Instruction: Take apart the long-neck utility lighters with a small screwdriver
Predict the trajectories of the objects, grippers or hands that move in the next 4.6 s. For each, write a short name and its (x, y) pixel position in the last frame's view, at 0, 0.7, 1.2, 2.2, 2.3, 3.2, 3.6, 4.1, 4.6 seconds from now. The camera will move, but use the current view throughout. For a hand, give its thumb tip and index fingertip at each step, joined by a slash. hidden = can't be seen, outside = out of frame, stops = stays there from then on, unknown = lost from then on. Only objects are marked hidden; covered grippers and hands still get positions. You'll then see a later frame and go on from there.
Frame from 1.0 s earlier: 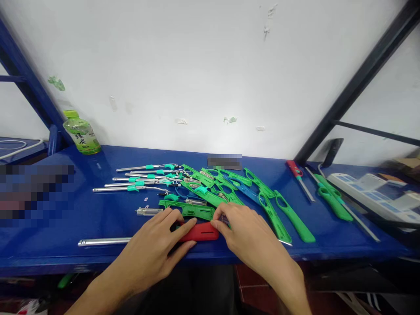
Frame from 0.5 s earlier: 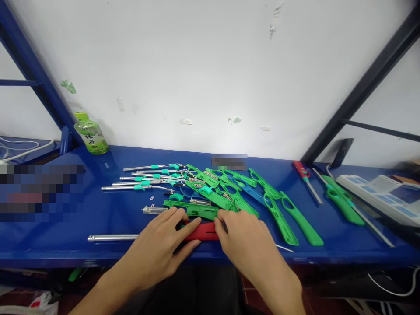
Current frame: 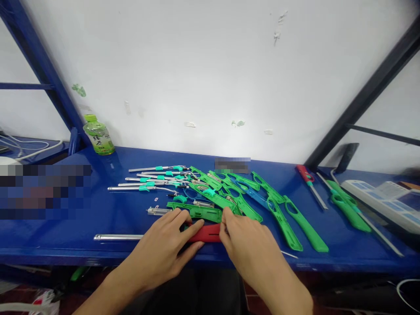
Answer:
small dark-handled screwdriver: (199, 209) (166, 188) (254, 227) (263, 227) (266, 225) (254, 229) (246, 230) (245, 228) (239, 227)
red lighter body shell: (205, 236) (201, 237) (206, 242) (223, 229) (222, 229) (219, 233) stops
red lighter cover shell: (207, 232) (203, 234) (208, 239) (223, 226) (222, 225) (219, 229) stops
teal lighter trigger: hidden hidden hidden (207, 225) (209, 228) (204, 232) (200, 233) (206, 232) (205, 231)
metal lighter neck tube: (122, 237) (125, 237) (121, 236) (116, 226) (114, 236) (112, 240) (129, 227) (142, 228) (143, 224)
left hand: (198, 239)/(205, 224) (201, 244)/(207, 227) (202, 251)/(209, 221) (166, 232)/(175, 247) (169, 232)/(174, 248) (180, 238)/(202, 232) (177, 238)/(191, 242) (187, 233)/(195, 235) (185, 228)/(191, 235)
right hand: (228, 223)/(224, 221) (159, 192)/(160, 195) (226, 217)/(222, 222) (228, 230)/(235, 245) (229, 229)/(229, 232) (222, 231)/(218, 229) (224, 242)/(222, 237) (228, 239)/(226, 233) (226, 242)/(225, 230)

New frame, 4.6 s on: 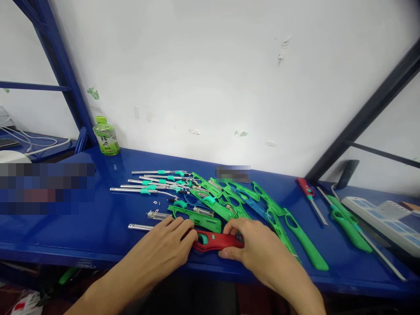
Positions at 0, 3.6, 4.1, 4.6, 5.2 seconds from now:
red lighter cover shell: (217, 240) (299, 214) (293, 210) (291, 207) (299, 215)
right hand: (225, 252)/(225, 240) (300, 218)/(305, 219) (293, 213)/(298, 215) (294, 208)/(298, 214) (229, 238)/(224, 223)

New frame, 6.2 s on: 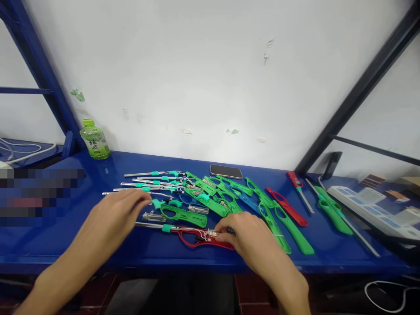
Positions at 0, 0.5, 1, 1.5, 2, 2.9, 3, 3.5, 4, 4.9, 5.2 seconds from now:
small dark-handled screwdriver: (230, 230) (227, 231) (226, 233) (227, 229) (233, 230) (236, 231) (236, 231) (238, 236) (245, 238) (225, 221) (219, 223)
red lighter body shell: (205, 240) (207, 241) (210, 244) (211, 241) (207, 244) (207, 243) (207, 243) (208, 244) (212, 248) (199, 240) (199, 240)
teal lighter trigger: (156, 204) (141, 208) stops
clear lighter fuel tank: (214, 234) (214, 230) (209, 233) (208, 230) (214, 232) (215, 232) (215, 233) (216, 234) (220, 239) (199, 221) (194, 223)
metal lighter neck tube: (150, 226) (130, 230) (139, 229) (143, 227) (135, 231) (134, 233) (134, 233) (133, 233) (137, 234) (119, 227) (119, 227)
left hand: (147, 200)/(150, 205) (183, 224)/(193, 218) (196, 233)/(201, 234) (198, 235)/(202, 232) (196, 231)/(202, 235) (196, 231)/(201, 235) (196, 231)/(202, 234) (196, 232)/(202, 236) (198, 234)/(203, 238) (184, 221)/(190, 227) (178, 221)/(179, 235)
right hand: (219, 236)/(214, 237) (215, 233)/(213, 231) (211, 234)/(210, 233) (212, 230)/(210, 230) (215, 232)/(211, 232) (218, 229)/(214, 232) (218, 229)/(214, 232) (220, 233)/(215, 237) (229, 235)/(224, 241) (205, 218)/(195, 219) (199, 219)/(188, 222)

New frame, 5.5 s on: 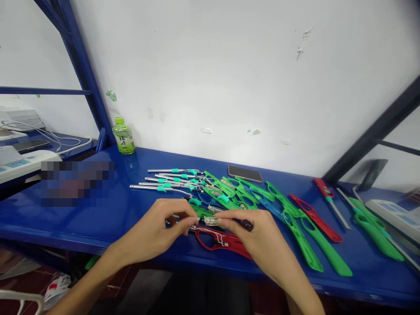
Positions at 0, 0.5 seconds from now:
small dark-handled screwdriver: (246, 225) (186, 196)
clear lighter fuel tank: (213, 221) (179, 200)
small black igniter: (200, 221) (152, 193)
left hand: (197, 214)/(192, 229) (152, 194)/(151, 199)
right hand: (220, 217)/(211, 219) (182, 198)/(181, 199)

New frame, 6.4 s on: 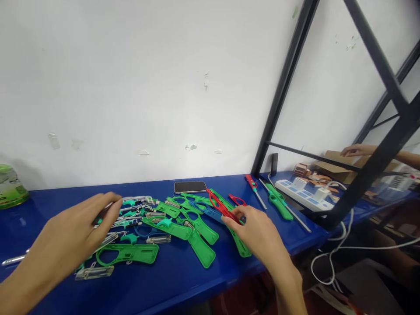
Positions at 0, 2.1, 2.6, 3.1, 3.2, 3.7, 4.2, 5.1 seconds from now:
small dark-handled screwdriver: hidden hidden hidden (212, 246) (208, 249) (189, 255) (187, 254) (185, 244)
red lighter body shell: (222, 207) (178, 213) stops
green long-neck lighter: (278, 204) (264, 195) (170, 284) (162, 277) (165, 278) (153, 288) (152, 284) (153, 281)
right hand: (226, 214)/(230, 218) (270, 211)/(270, 221) (184, 288)/(187, 278) (228, 195)/(244, 225) (222, 197)/(239, 228) (195, 206)/(207, 237) (193, 207)/(208, 236) (171, 228)/(176, 244)

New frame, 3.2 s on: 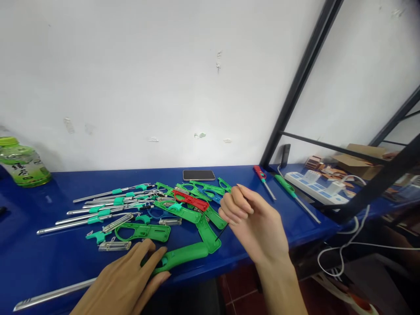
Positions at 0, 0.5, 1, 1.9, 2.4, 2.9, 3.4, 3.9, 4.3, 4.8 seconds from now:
small dark-handled screwdriver: (221, 233) (202, 237) (200, 236) (197, 227) (201, 223) (199, 213) (196, 224) stops
green long-neck lighter: (176, 256) (165, 264) (165, 261) (166, 258) stops
left hand: (152, 269)/(166, 253) (156, 271)/(166, 247) (164, 267)/(170, 242) (162, 263)/(168, 247) (162, 262)/(168, 250) stops
right hand: (237, 183)/(253, 215) (208, 191)/(219, 222) (205, 192)/(220, 221) (184, 211)/(188, 226) (196, 212)/(190, 213) (187, 210)/(187, 211) (195, 212)/(178, 215) (191, 215)/(174, 219) (186, 218)/(175, 220) (193, 214)/(180, 216)

